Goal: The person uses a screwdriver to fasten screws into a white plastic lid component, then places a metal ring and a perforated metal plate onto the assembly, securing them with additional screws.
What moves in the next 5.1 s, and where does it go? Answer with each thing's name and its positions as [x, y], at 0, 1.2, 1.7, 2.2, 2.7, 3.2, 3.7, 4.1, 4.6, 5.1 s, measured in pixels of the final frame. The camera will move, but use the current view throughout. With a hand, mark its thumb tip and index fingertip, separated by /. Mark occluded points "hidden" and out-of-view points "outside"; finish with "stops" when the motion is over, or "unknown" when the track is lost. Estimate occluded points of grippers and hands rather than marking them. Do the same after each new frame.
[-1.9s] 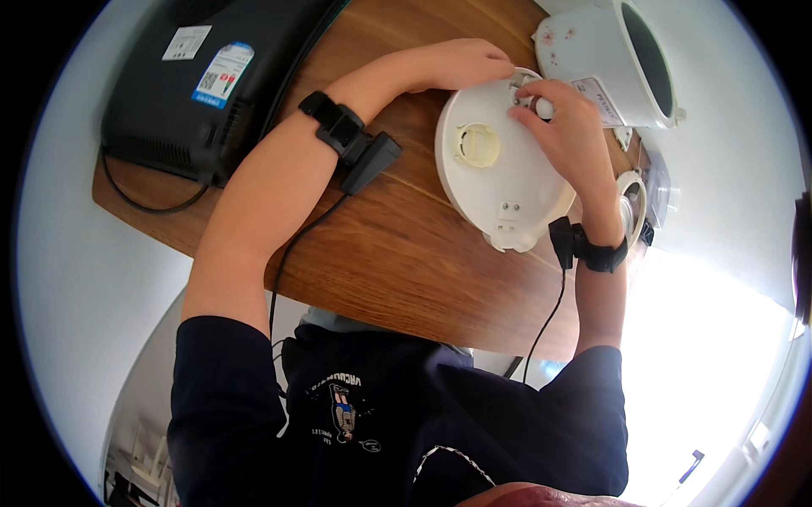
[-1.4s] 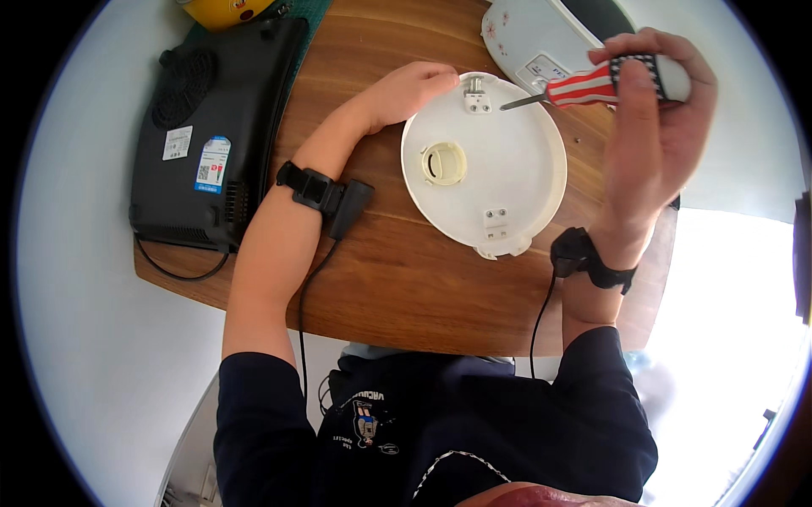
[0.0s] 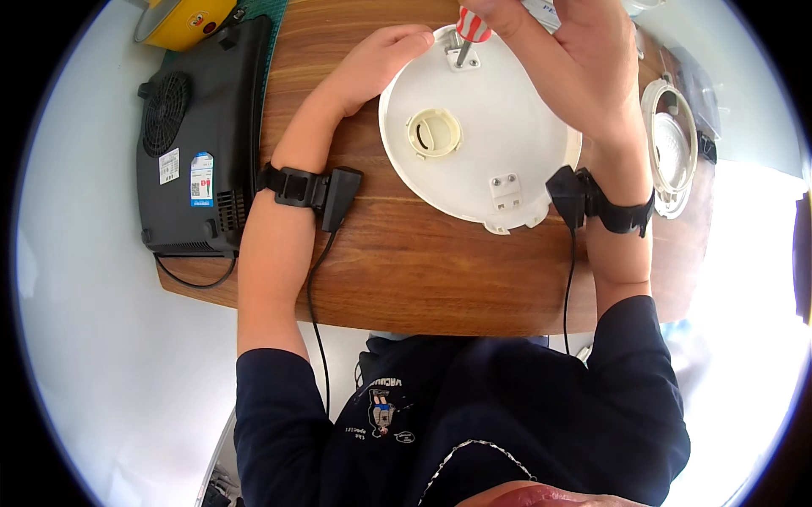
white plastic rice cooker lid: [480, 127] [472, 126] [469, 126] [472, 126] [477, 126] [473, 128] [464, 161] [461, 162] [460, 169] [463, 161]
stars-and-stripes screwdriver: [473, 25] [540, 41] [542, 39] [537, 50] [538, 44] [553, 46] [561, 58] [557, 59] [568, 68] [666, 70]
left hand: [430, 38]/[444, 47] [421, 37]/[435, 52] [419, 36]/[431, 54] [423, 36]/[438, 49] [425, 36]/[440, 47] [423, 37]/[436, 50] [438, 57]/[449, 65] [444, 56]/[456, 66] [448, 56]/[457, 67] [451, 58]/[461, 65]
right hand: outside outside outside outside [503, 11]/outside outside [520, 16]/outside outside outside unknown

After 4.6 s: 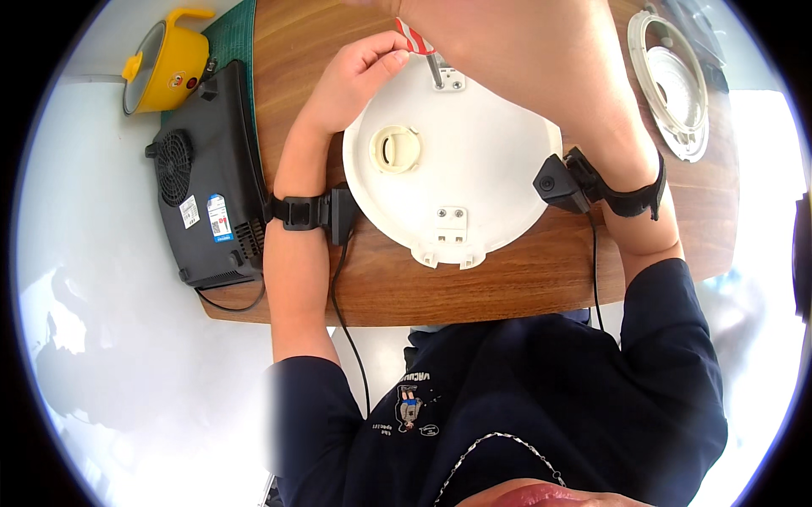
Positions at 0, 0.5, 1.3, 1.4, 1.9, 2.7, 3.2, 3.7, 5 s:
white plastic rice cooker lid: [452, 155] [453, 146] [433, 96] [406, 69] outside [294, 5] stops
stars-and-stripes screwdriver: [412, 35] outside hidden [722, 75] [719, 100] [530, 117] [530, 121] [530, 121] [428, 49]
white lid ring frame: [667, 76] [667, 76] [667, 76] [667, 76] [667, 76] [667, 76] [667, 76] [676, 80] [553, 138]
left hand: [405, 51]/[420, 57] [408, 52]/[424, 54] [354, 36]/[376, 33] [319, 31]/[349, 23] [248, 60]/[261, 41] [254, 56]/[255, 57] [268, 49]/[239, 57] [262, 50]/[214, 68] [400, 57]/[407, 43]

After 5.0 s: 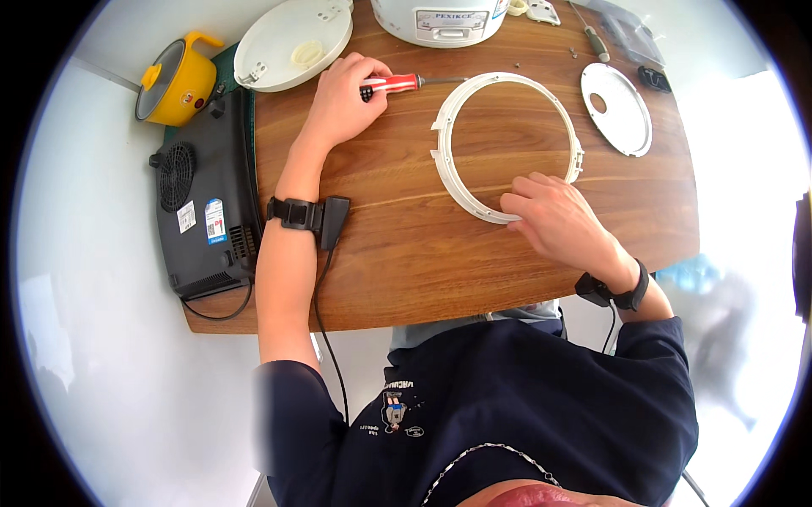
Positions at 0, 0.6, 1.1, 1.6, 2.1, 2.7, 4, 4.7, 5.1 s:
stars-and-stripes screwdriver: [401, 84] [383, 77] [390, 74] [383, 76] stops
white lid ring frame: [506, 147] [485, 156] [485, 156] [485, 156] [475, 155] [482, 144] [491, 154] [451, 171] [453, 150]
round metal plate with hole: [617, 109] [617, 109] [615, 105] [593, 132] [591, 147] [575, 123] [579, 128] stops
left hand: [379, 90]/[385, 78] [361, 75]/[366, 65] [391, 78]/[398, 70] [451, 130]/[456, 113] [422, 118]/[423, 92] [425, 126]/[416, 102] [444, 133]/[431, 112] [446, 106]/[463, 98] [501, 133]/[520, 135]
right hand: [518, 226]/[521, 215] [560, 166]/[557, 152] [600, 138]/[600, 125] [603, 113]/[599, 93] [601, 105]/[599, 91] [616, 103]/[606, 88] [606, 109]/[594, 97] stops

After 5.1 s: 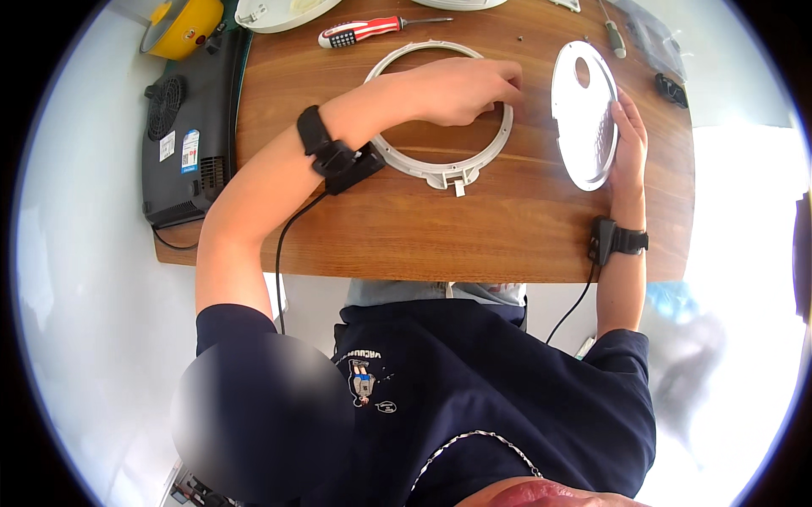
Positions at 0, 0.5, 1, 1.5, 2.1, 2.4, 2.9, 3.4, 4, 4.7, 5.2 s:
round metal plate with hole: [585, 115] [572, 82] [549, 75] [555, 80] [551, 80] [548, 80] [549, 79] [547, 81] [544, 81] [534, 75] [478, 79]
left hand: [489, 102]/[509, 108] [449, 193]/[465, 177] [458, 199]/[458, 182] [458, 205]/[449, 184] [454, 205]/[446, 185] [452, 202]/[444, 185] [452, 201]/[443, 183] [451, 204]/[442, 184] [450, 205]/[441, 186] [450, 208]/[445, 185] [424, 134]/[443, 112]
right hand: [615, 104]/[605, 88] [610, 90]/[607, 77] [594, 74]/[591, 60] [595, 76]/[590, 63] [594, 75]/[589, 63] [593, 74]/[587, 62] [593, 75]/[588, 62] [593, 75]/[587, 62] [592, 77]/[586, 63] [581, 93]/[576, 55] [537, 118]/[533, 70]

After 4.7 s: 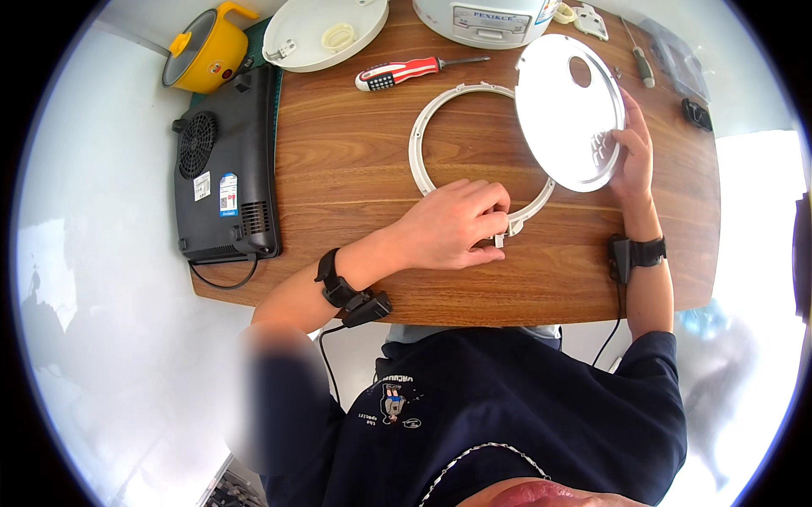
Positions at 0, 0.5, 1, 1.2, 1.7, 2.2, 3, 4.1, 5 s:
round metal plate with hole: [570, 113] [522, 128] [495, 138] [487, 142] [488, 151] stops
left hand: [495, 255]/[491, 234] [476, 192]/[490, 165] [424, 124]/[422, 101] [420, 120]/[420, 96] [430, 124]/[425, 107] [428, 124]/[422, 110] [429, 125]/[423, 110] stops
right hand: [616, 132]/[609, 89] [578, 166]/[571, 111] [570, 142]/[564, 106] [568, 146]/[557, 119] [560, 150]/[553, 121] [555, 147]/[549, 121] stops

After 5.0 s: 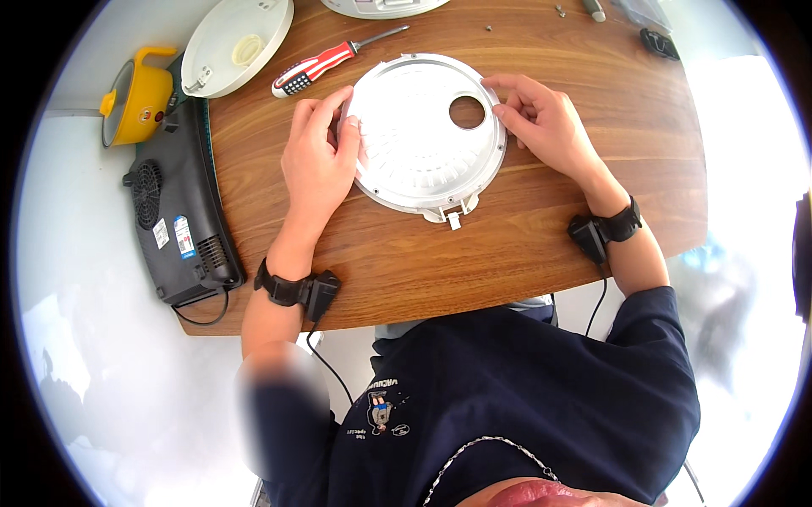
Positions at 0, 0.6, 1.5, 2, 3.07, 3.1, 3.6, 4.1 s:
stars-and-stripes screwdriver: [329, 60] [329, 60] [329, 60] [326, 63] [571, 40] [570, 39] [562, 39] [521, 67]
small metal screw: [488, 28] [488, 28] [488, 28] [488, 28] [488, 28] [487, 30] [488, 16] outside
left hand: [353, 121]/[350, 95] [354, 120]/[350, 95] [309, 93]/[308, 79] [309, 80]/[312, 55] [478, 28]/[481, 19] [477, 28]/[480, 19] [485, 28]/[485, 28] outside
right hand: [498, 111]/[488, 84] [498, 113]/[489, 82] [527, 71]/[510, 59] [532, 65]/[511, 54] [589, 43]/[555, 27] [589, 43]/[555, 27] [579, 41]/[543, 30] [541, 69]/[504, 60]

